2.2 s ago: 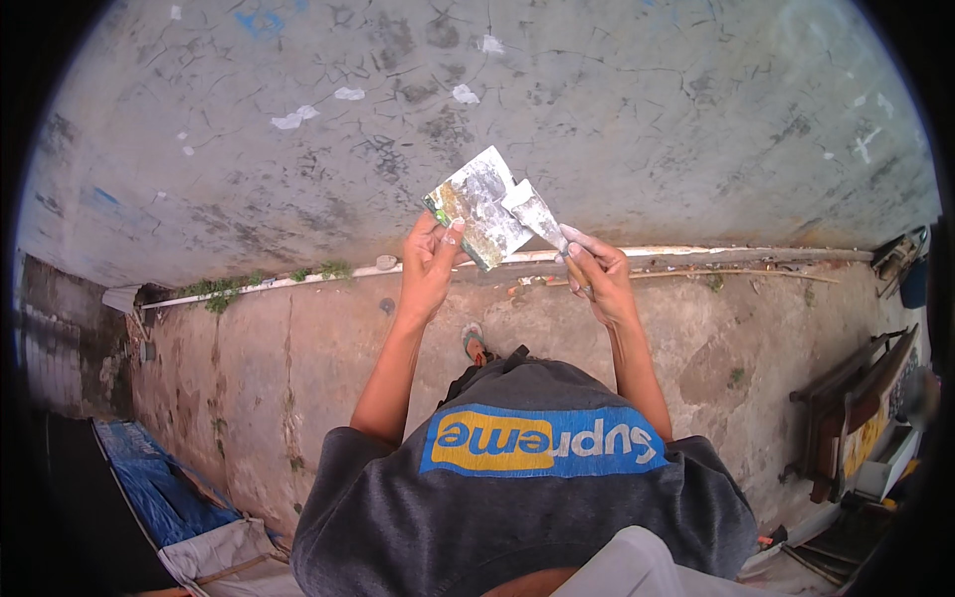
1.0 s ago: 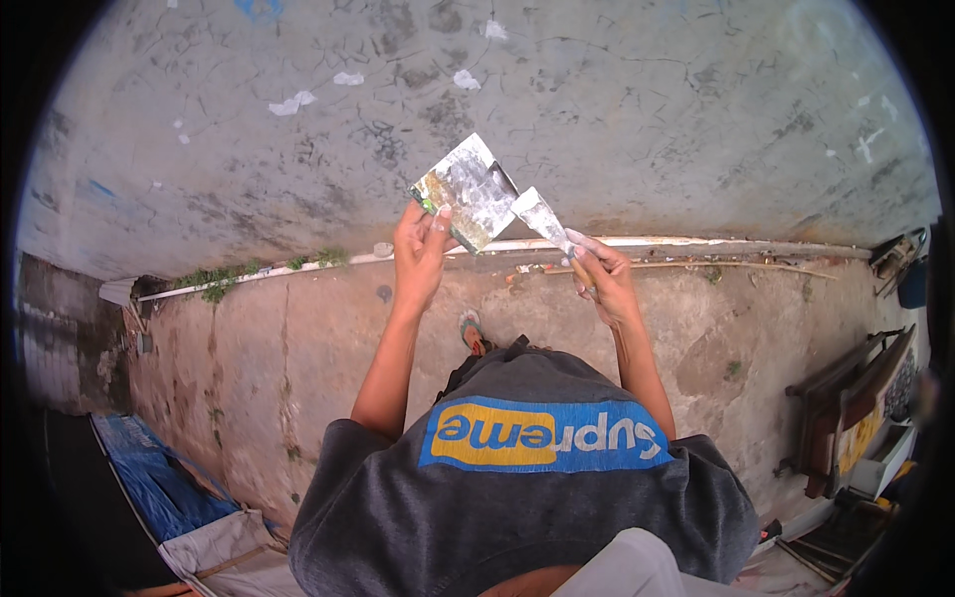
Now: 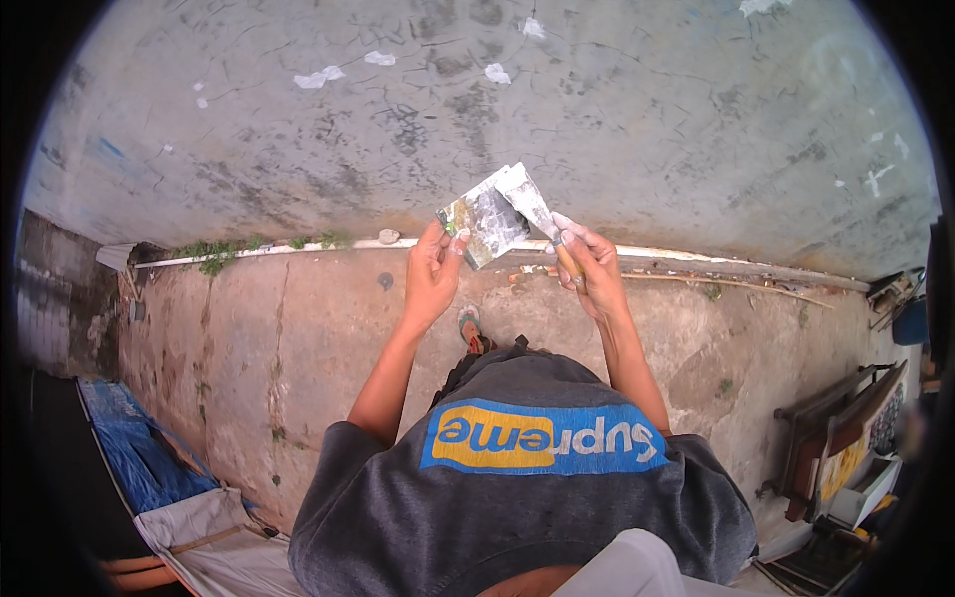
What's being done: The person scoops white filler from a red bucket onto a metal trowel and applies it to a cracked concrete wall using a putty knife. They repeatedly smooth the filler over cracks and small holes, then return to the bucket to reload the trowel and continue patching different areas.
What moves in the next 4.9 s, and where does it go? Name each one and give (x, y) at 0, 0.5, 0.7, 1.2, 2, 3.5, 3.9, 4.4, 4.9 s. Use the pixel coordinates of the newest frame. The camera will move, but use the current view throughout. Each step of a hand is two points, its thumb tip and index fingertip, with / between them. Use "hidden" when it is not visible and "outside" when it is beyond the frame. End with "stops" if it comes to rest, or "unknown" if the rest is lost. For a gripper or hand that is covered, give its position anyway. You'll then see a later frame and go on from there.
putty knife with wooden handle: (543, 219) (562, 222) (527, 239) (503, 240) (584, 320) (371, 232) (347, 235) (347, 191) (250, 189)
flat rectangular metal trowel plate: (486, 218) (454, 218) (432, 208) (453, 224) (399, 403) hidden hidden hidden (265, 261)
left hand: (463, 236)/(463, 219) (431, 220)/(441, 208) (433, 223)/(463, 214) (453, 235)/(484, 229) (399, 405)/(390, 409) unknown
right hand: (565, 235)/(552, 218) (575, 247)/(566, 219) (550, 270)/(537, 242) (528, 260)/(517, 232) (588, 328)/(584, 338) (380, 232)/(381, 243) (355, 235)/(357, 245) (349, 202)/(347, 206) (251, 197)/(256, 191)

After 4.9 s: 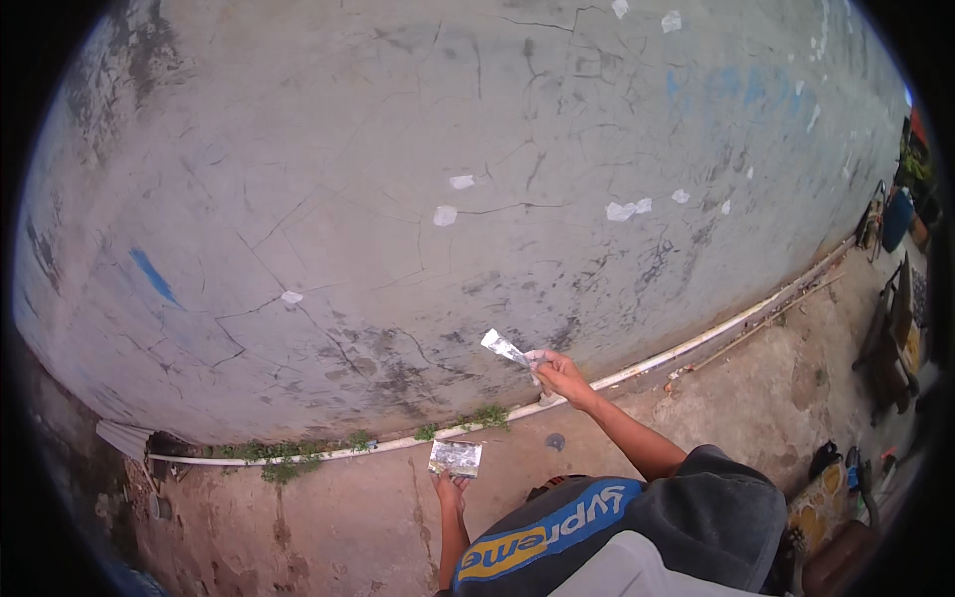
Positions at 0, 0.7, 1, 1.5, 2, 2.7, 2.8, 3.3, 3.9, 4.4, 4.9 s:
putty knife with wooden handle: (518, 357) (708, 501) (731, 554) outside outside outside outside outside outside hidden hidden
flat rectangular metal trowel plate: (455, 458) (577, 438) (559, 462) (683, 465) (754, 563) (740, 590) (740, 591) (744, 594) (745, 591) (731, 543) (733, 530)
left hand: (445, 469)/(437, 462) (569, 433)/(566, 430) (552, 456)/(558, 459) (685, 455)/(684, 463) (761, 559)/(758, 563) (745, 587)/(741, 591) (746, 587)/(741, 592) (748, 590)/(745, 594) (748, 588)/(746, 592) (732, 543)/(728, 547) (736, 530)/(726, 535)
right hand: (535, 365)/(526, 359) (707, 516)/(705, 509) (727, 568)/(728, 562) outside outside outside outside outside outside outside outside

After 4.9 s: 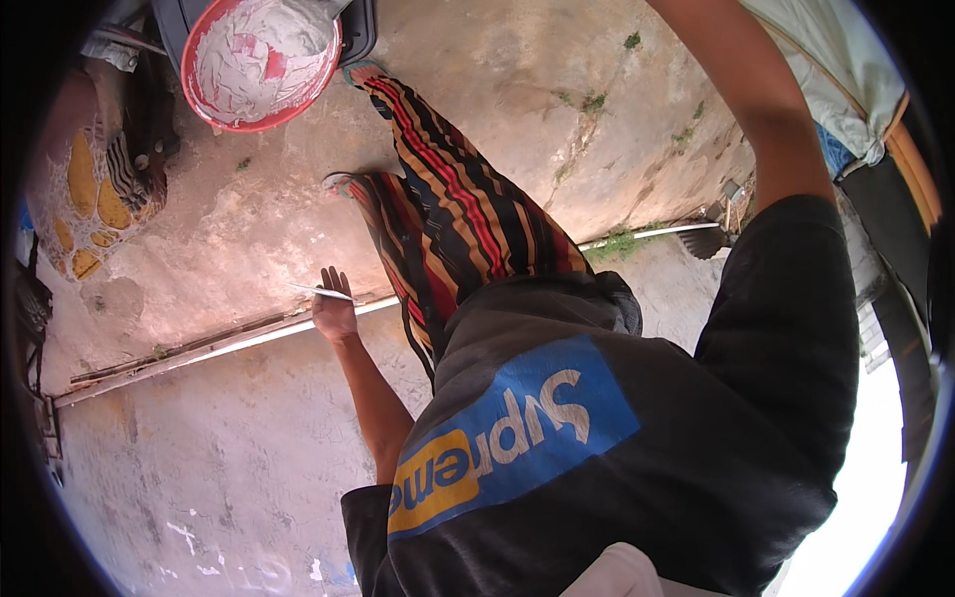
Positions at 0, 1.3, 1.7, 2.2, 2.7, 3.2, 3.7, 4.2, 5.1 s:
putty knife with wooden handle: hidden (629, 358) (592, 422) (592, 477) (604, 516) (623, 546) (628, 548) stops
flat rectangular metal trowel plate: (322, 293) (356, 144) (544, 232) (597, 311) (621, 411) (643, 447) (638, 453) stops
left hand: (317, 292)/(320, 272) (422, 133)/(424, 130) (555, 236)/(550, 235) (609, 307)/(604, 306) (625, 408)/(622, 405) (635, 445)/(642, 445) (633, 449)/(641, 450) stops
right hand: outside (616, 371)/(629, 349) (581, 430)/(591, 418) (587, 477)/(590, 475) (602, 513)/(601, 518) (622, 540)/(622, 543) (628, 545)/(634, 550) stops

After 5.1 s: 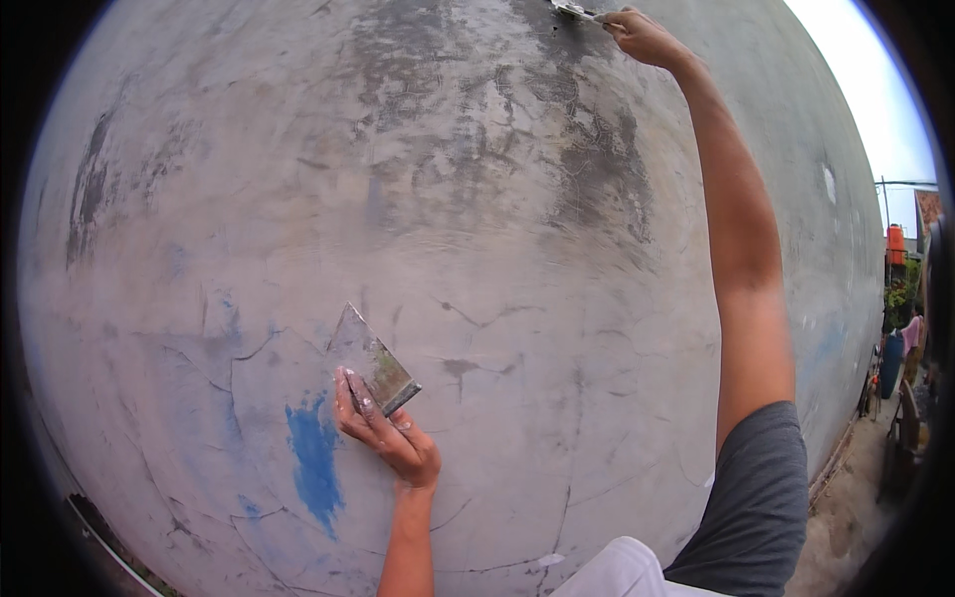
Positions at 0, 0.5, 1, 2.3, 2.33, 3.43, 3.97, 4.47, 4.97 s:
putty knife with wooden handle: (586, 15) (619, 31) (640, 38) (621, 22) (621, 22) (605, 31) (592, 33) (622, 168) (542, 458)
flat rectangular metal trowel plate: (369, 363) (361, 362) (360, 364) (370, 364) (371, 363) (376, 356) (376, 354) (359, 357) (462, 480)
left hand: (397, 410)/(355, 373) (385, 409)/(347, 375) (384, 408)/(344, 377) (391, 408)/(352, 375) (393, 408)/(353, 374) (397, 407)/(359, 370) (400, 406)/(361, 371) (388, 404)/(348, 368) (456, 509)/(454, 484)
right hand: (613, 28)/(600, 17) (630, 35)/(622, 27) (651, 43)/(651, 43) (633, 29)/(628, 32) (636, 26)/(630, 26) (629, 49)/(614, 39) (594, 58)/(589, 41) (649, 204)/(637, 175) (575, 455)/(546, 452)

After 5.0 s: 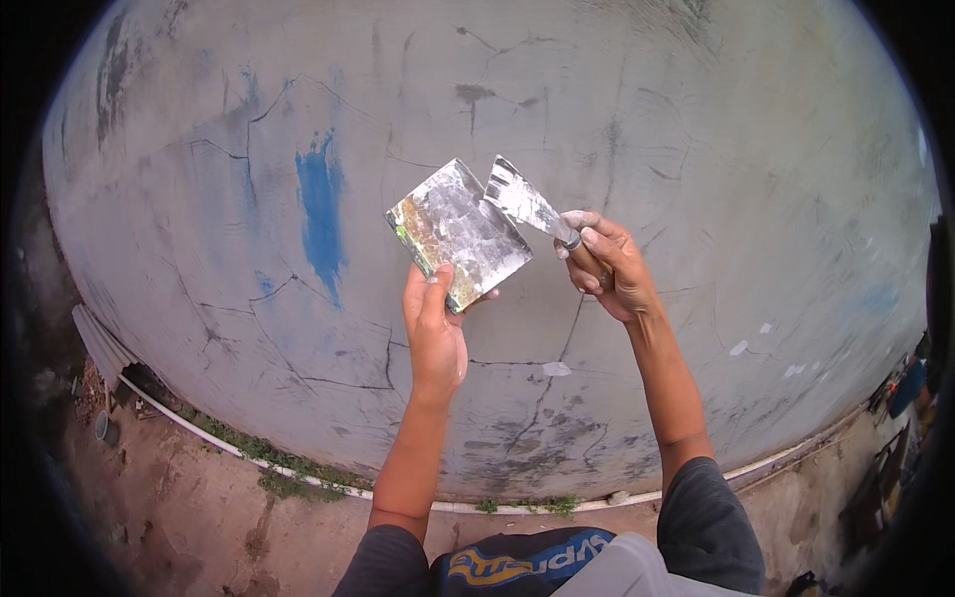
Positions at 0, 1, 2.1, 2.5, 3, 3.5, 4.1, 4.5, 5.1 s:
putty knife with wooden handle: (552, 224) (585, 358) (764, 518) (765, 551) (753, 535) (777, 558) (762, 585) (749, 575) outside
flat rectangular metal trowel plate: (458, 234) (510, 381) (727, 522) (732, 517) (718, 528) (724, 549) (727, 571) (728, 550) (634, 544)
left hand: (443, 265)/(451, 241) (493, 383)/(503, 377) (713, 538)/(727, 524) (716, 536)/(729, 521) (705, 552)/(720, 531) (721, 547)/(721, 534) (735, 559)/(728, 558) (734, 537)/(726, 543) (641, 537)/(640, 527)
right hand: (590, 230)/(559, 221) (619, 370)/(593, 365) (756, 541)/(773, 530) (760, 570)/(772, 557) (767, 545)/(755, 541) (781, 573)/(782, 560) (767, 594)/(763, 588) (753, 584)/(747, 583) outside

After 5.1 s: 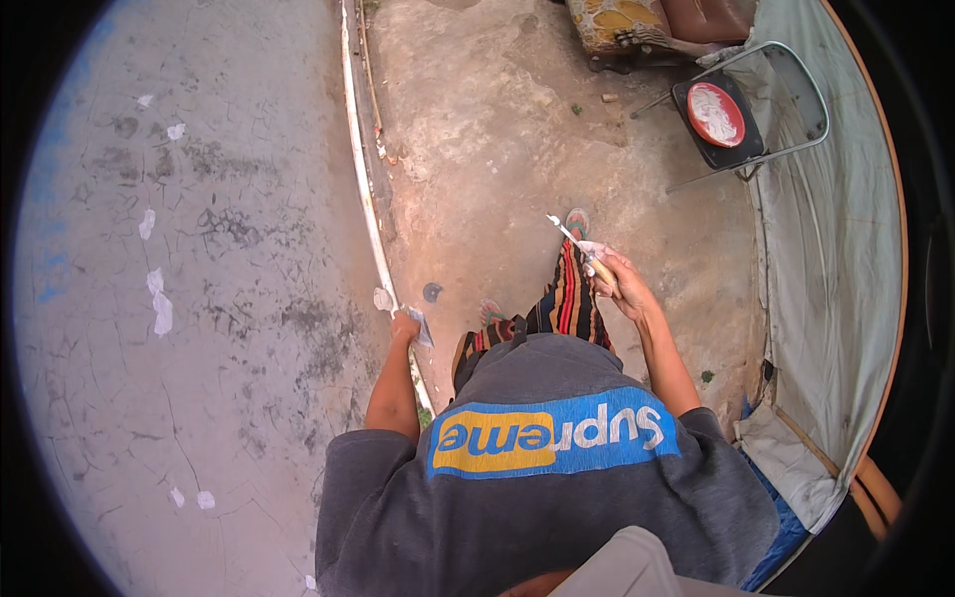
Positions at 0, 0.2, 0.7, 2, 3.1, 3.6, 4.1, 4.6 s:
putty knife with wooden handle: (580, 249) (636, 201) (700, 146) (692, 130) (685, 134) (708, 105) (674, 28) (507, 115)
flat rectangular metal trowel plate: (419, 325) (414, 348) (480, 165) (567, 141) (579, 150) (589, 144) (580, 193) (564, 358)
left hand: (409, 323)/(399, 319) (398, 342)/(392, 340) (469, 167)/(459, 159) (567, 132)/(546, 126) (577, 140)/(557, 135) (587, 140)/(574, 139) (582, 196)/(563, 197) (562, 358)/(553, 367)
right hand: (600, 250)/(581, 246) (652, 211)/(637, 207) (707, 155)/(702, 150) (700, 135)/(697, 134) (693, 139)/(688, 135) (718, 108)/(709, 107) (689, 32)/(673, 30) (537, 107)/(512, 121)

